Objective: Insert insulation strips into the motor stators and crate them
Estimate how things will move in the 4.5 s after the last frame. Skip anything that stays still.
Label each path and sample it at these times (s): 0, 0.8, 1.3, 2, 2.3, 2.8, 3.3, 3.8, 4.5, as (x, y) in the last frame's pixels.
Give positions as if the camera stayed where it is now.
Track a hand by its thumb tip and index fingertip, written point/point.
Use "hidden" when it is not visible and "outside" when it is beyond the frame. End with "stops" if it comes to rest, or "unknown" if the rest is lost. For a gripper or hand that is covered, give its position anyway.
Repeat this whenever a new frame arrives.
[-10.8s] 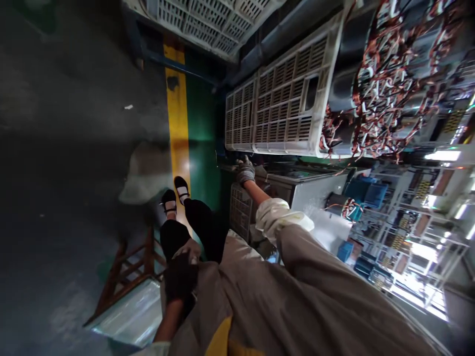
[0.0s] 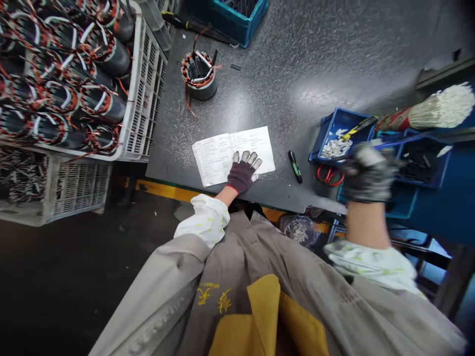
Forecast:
left hand: (258, 175)/(260, 163) (233, 157)/(237, 149) (236, 157)/(239, 149) (232, 161)/(236, 150) (231, 160)/(237, 151) (230, 161)/(238, 150) (233, 161)/(236, 150) (232, 157)/(234, 149) (232, 156)/(235, 149)

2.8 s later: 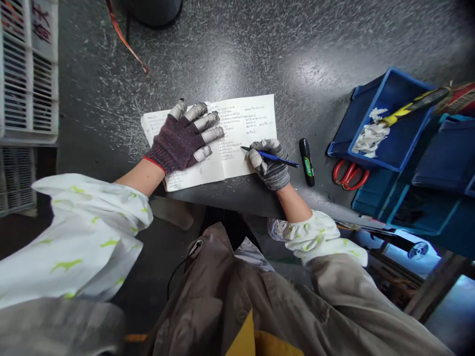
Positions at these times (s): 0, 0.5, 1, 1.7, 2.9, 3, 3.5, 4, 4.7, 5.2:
blue ballpoint pen: (269, 157) (268, 162) (265, 162) (265, 164) (260, 153) (261, 155) (262, 157) (275, 151) (268, 157) (270, 157)
left hand: (209, 152)/(221, 135) (214, 153)/(219, 134) (212, 147)/(215, 133) (211, 146)/(216, 133) (211, 147)/(217, 133) (211, 147)/(217, 132) (211, 159)/(224, 130) (212, 148)/(219, 132) (211, 145)/(216, 132) (209, 151)/(207, 134)
right hand: (246, 150)/(252, 150) (242, 155)/(250, 155) (244, 155)/(248, 155) (245, 157)/(246, 154) (236, 146)/(237, 144) (238, 147)/(241, 146) (242, 150)/(243, 149) (252, 146)/(255, 142) (247, 150)/(250, 147) (252, 149)/(253, 146)

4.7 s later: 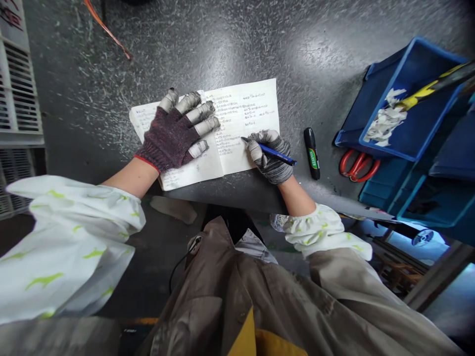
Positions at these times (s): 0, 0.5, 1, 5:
left hand: (207, 140)/(213, 125) (205, 146)/(203, 127) (206, 146)/(203, 129) (133, 285)/(128, 274)
right hand: (246, 144)/(249, 140) (251, 143)/(253, 139) (249, 143)/(252, 141) (210, 166)/(215, 152)

